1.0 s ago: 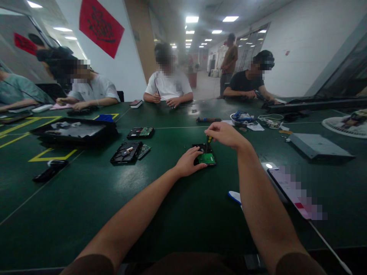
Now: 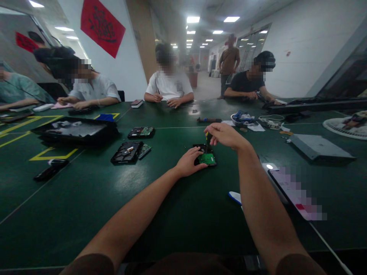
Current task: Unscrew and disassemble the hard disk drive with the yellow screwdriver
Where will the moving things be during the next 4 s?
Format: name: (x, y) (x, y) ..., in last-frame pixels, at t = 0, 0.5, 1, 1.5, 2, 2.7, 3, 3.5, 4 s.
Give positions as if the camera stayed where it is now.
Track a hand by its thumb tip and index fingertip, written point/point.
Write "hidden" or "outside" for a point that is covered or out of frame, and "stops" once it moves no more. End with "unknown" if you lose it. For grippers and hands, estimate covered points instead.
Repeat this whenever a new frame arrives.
yellow and black screwdriver: (208, 141) (209, 141) (211, 142) (210, 142) (210, 142) (211, 143) (208, 142) (208, 142) (213, 134)
right hand: (207, 127)/(204, 134) (207, 128)/(205, 134) (207, 129)/(206, 135) (207, 130)/(207, 135) (207, 131)/(209, 136) (205, 133)/(207, 137) (205, 133)/(206, 137) (204, 134)/(204, 136) (207, 140)/(207, 138)

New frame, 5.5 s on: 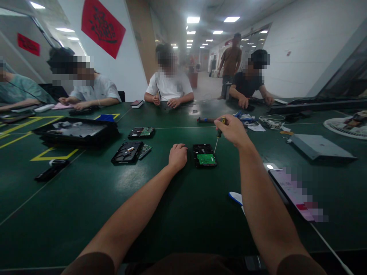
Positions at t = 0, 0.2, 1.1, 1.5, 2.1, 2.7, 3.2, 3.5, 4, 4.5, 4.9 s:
yellow and black screwdriver: (219, 133) (219, 133) (219, 135) (223, 130) (220, 129) (206, 136) (205, 137) (206, 136) (214, 141) (217, 146) (219, 133)
left hand: (187, 150)/(189, 149) (187, 150)/(190, 148) (183, 151)/(186, 150) (182, 151)/(184, 151) (184, 152)/(184, 153) (199, 139)/(197, 143) (198, 138)/(198, 143) (200, 139)/(200, 142) (204, 156)/(205, 151) (208, 165)/(206, 152) (208, 165)/(205, 153)
right hand: (215, 121)/(216, 122) (215, 121)/(216, 122) (217, 123)/(214, 122) (215, 129)/(211, 126) (210, 130)/(210, 132) (198, 141)/(197, 141) (198, 141)/(196, 142) (200, 139)/(199, 141) (211, 145)/(210, 145) (214, 151)/(213, 150) (212, 135)/(212, 135)

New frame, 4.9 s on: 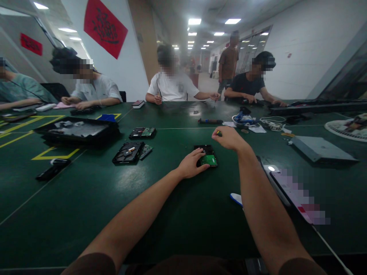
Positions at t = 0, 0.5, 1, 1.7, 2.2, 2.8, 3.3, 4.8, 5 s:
yellow and black screwdriver: (220, 134) (223, 116) (222, 129) (226, 167) (227, 169) (228, 171) (228, 171) (227, 169) (226, 165)
right hand: (213, 136)/(213, 136) (215, 119)/(214, 119) (216, 135)/(216, 134) (214, 152)/(214, 153) (214, 154)/(213, 154) (214, 154)/(213, 155) (214, 154)/(214, 155) (216, 153)/(215, 153) (220, 148)/(220, 148)

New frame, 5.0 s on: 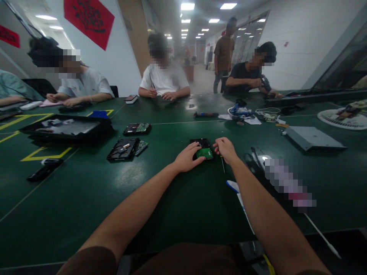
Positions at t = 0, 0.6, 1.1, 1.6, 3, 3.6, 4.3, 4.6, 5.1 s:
yellow and black screwdriver: (221, 157) (221, 135) (223, 132) (219, 133) stops
right hand: (216, 140)/(215, 141) (218, 136)/(220, 125) (219, 136)/(228, 120) (217, 137)/(223, 121) stops

